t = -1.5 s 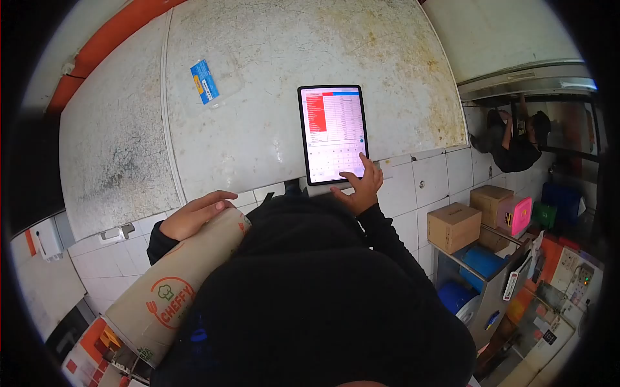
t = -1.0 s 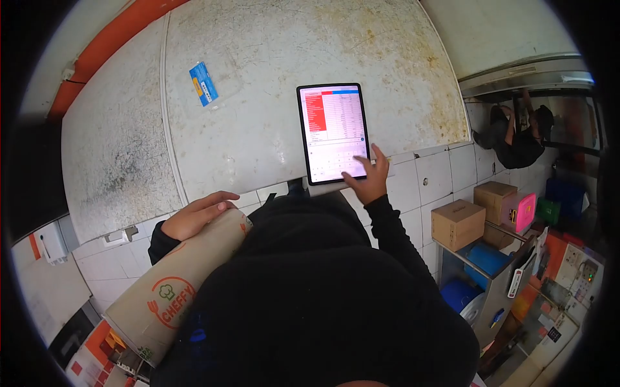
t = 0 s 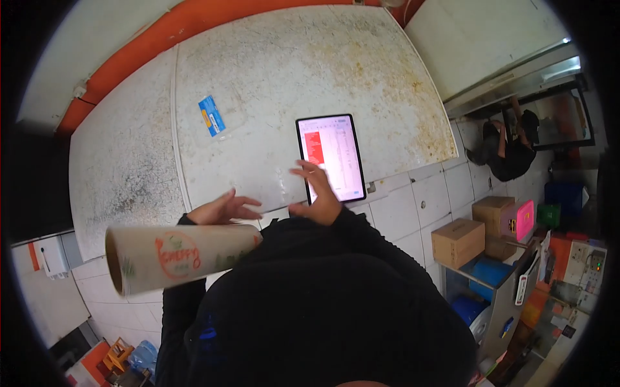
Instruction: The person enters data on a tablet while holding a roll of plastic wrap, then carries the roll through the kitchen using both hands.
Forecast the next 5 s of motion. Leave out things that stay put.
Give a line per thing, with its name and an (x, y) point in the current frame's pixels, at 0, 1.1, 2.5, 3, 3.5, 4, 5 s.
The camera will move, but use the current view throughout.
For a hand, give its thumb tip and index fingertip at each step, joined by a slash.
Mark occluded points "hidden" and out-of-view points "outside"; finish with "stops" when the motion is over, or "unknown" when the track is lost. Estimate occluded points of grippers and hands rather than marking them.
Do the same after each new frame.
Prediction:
roll of Cheffy plastic wrap: (179, 254) outside (398, 355) (475, 341) (458, 330) (456, 329) (339, 293)
left hand: (234, 188)/(259, 206) outside outside (488, 363)/(502, 370) (474, 373)/(523, 302) (467, 269)/(476, 222) (274, 178)/(326, 177)
right hand: (289, 209)/(293, 172) (193, 359)/outside (436, 227)/(374, 182) (490, 239)/(465, 220) (493, 259)/(477, 245) (485, 249)/(460, 232) (343, 153)/(347, 137)

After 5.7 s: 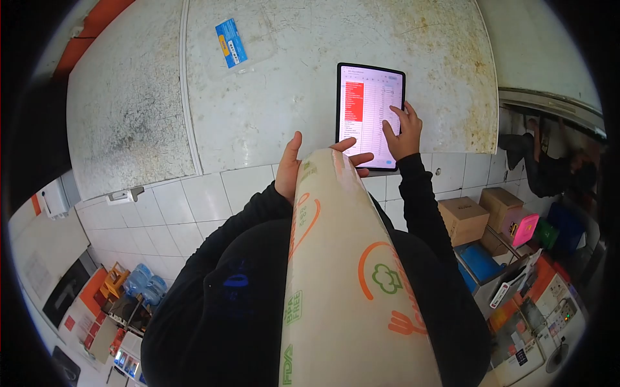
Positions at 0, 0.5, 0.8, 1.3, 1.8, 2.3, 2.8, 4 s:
roll of Cheffy plastic wrap: (349, 271) (356, 266) (356, 267) (356, 268) (344, 276) (343, 282) stops
right hand: (385, 125)/(392, 108) (386, 121)/(394, 104) (385, 118)/(394, 100) (386, 143)/(398, 123) (366, 176)/(372, 160) (350, 173)/(356, 152) (339, 159)/(346, 135) (354, 164)/(363, 145)

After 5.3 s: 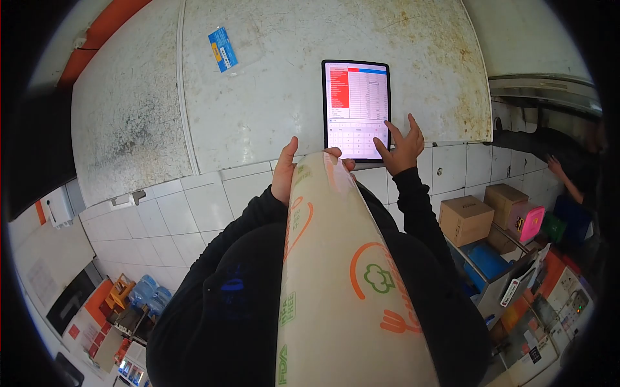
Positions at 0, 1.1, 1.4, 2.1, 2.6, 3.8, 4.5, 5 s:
roll of Cheffy plastic wrap: (342, 272) (343, 276) (345, 277) (352, 279) (356, 275) (343, 215) (440, 314) (479, 343)
left hand: (293, 139)/(338, 152) (314, 149)/(353, 146) unknown
right hand: (377, 140)/(388, 124) (371, 130)/(387, 107) (371, 122)/(386, 98) (381, 121)/(397, 97) (379, 117)/(342, 115) (395, 309)/(463, 227) (475, 327)/(483, 312) (493, 342)/(502, 338)

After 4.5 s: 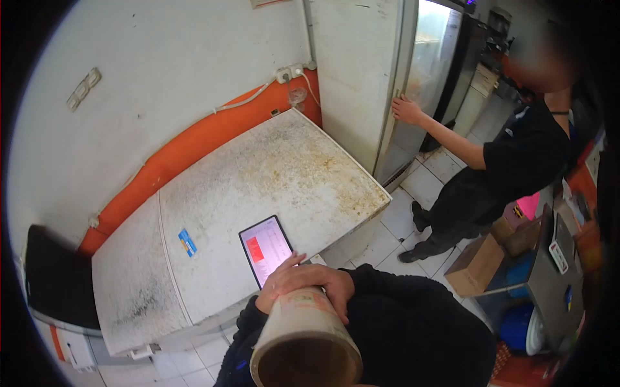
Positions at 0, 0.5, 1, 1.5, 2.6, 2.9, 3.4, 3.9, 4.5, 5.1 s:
roll of Cheffy plastic wrap: (305, 329) (380, 339) (330, 347) (227, 330) (214, 312) (215, 317) (217, 318) (218, 316) (215, 316) (164, 320)
left hand: (298, 290)/(311, 263) (319, 308)/(355, 280) (261, 326)/(307, 286) (185, 305)/(232, 285) (180, 293)/(223, 282) (181, 297)/(224, 287) (184, 297)/(226, 289) (184, 296)/(227, 286) (180, 296)/(223, 285) (125, 297)/(161, 266)
right hand: (354, 327)/(280, 293) (412, 329)/(351, 310) (323, 307)/(278, 295) (279, 244)/(279, 231) (278, 284)/(276, 273) (276, 280)/(276, 267) (278, 271)/(281, 257) (274, 285)/(274, 272) (263, 295)/(260, 281) (185, 297)/(175, 254)

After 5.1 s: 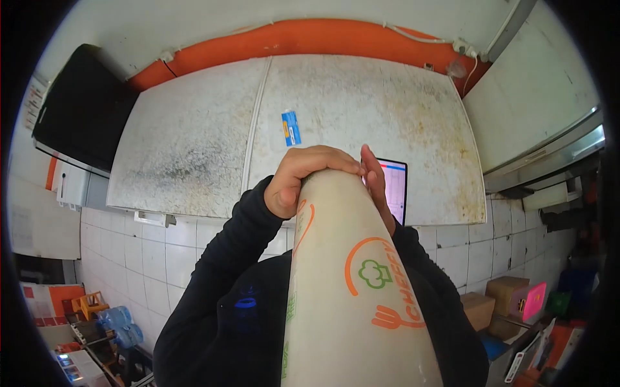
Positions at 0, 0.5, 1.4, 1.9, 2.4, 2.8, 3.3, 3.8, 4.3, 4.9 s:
roll of Cheffy plastic wrap: (349, 271) (313, 283) hidden hidden hidden hidden hidden hidden hidden hidden
left hand: (274, 201)/(355, 170) (177, 257)/(281, 138) unknown
right hand: (334, 219)/(360, 158) (293, 208)/(329, 165) unknown

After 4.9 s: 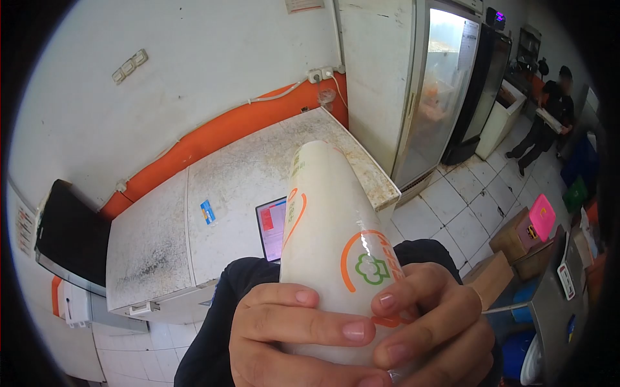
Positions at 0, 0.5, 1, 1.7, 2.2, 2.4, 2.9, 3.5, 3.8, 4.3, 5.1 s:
roll of Cheffy plastic wrap: (332, 259) (352, 253) (439, 261) (439, 259) (176, 246) (144, 247) (119, 263) (113, 283) (119, 299) (139, 384) hidden
left hand: outside outside (316, 358)/(392, 316) (339, 355)/(376, 380) (135, 308)/(112, 294) (109, 289)/(103, 282) (90, 292)/(75, 279) (89, 294)/(91, 295) (90, 306)/(93, 307) (105, 381)/(100, 378) unknown
right hand: (392, 383)/(393, 378) (405, 371)/(405, 372) (472, 338)/(471, 314) (405, 356)/(422, 361) (145, 329)/(159, 328) (114, 309)/(127, 313) (93, 307)/(100, 310) (85, 319)/(90, 322) (91, 332)/(94, 335) outside unknown

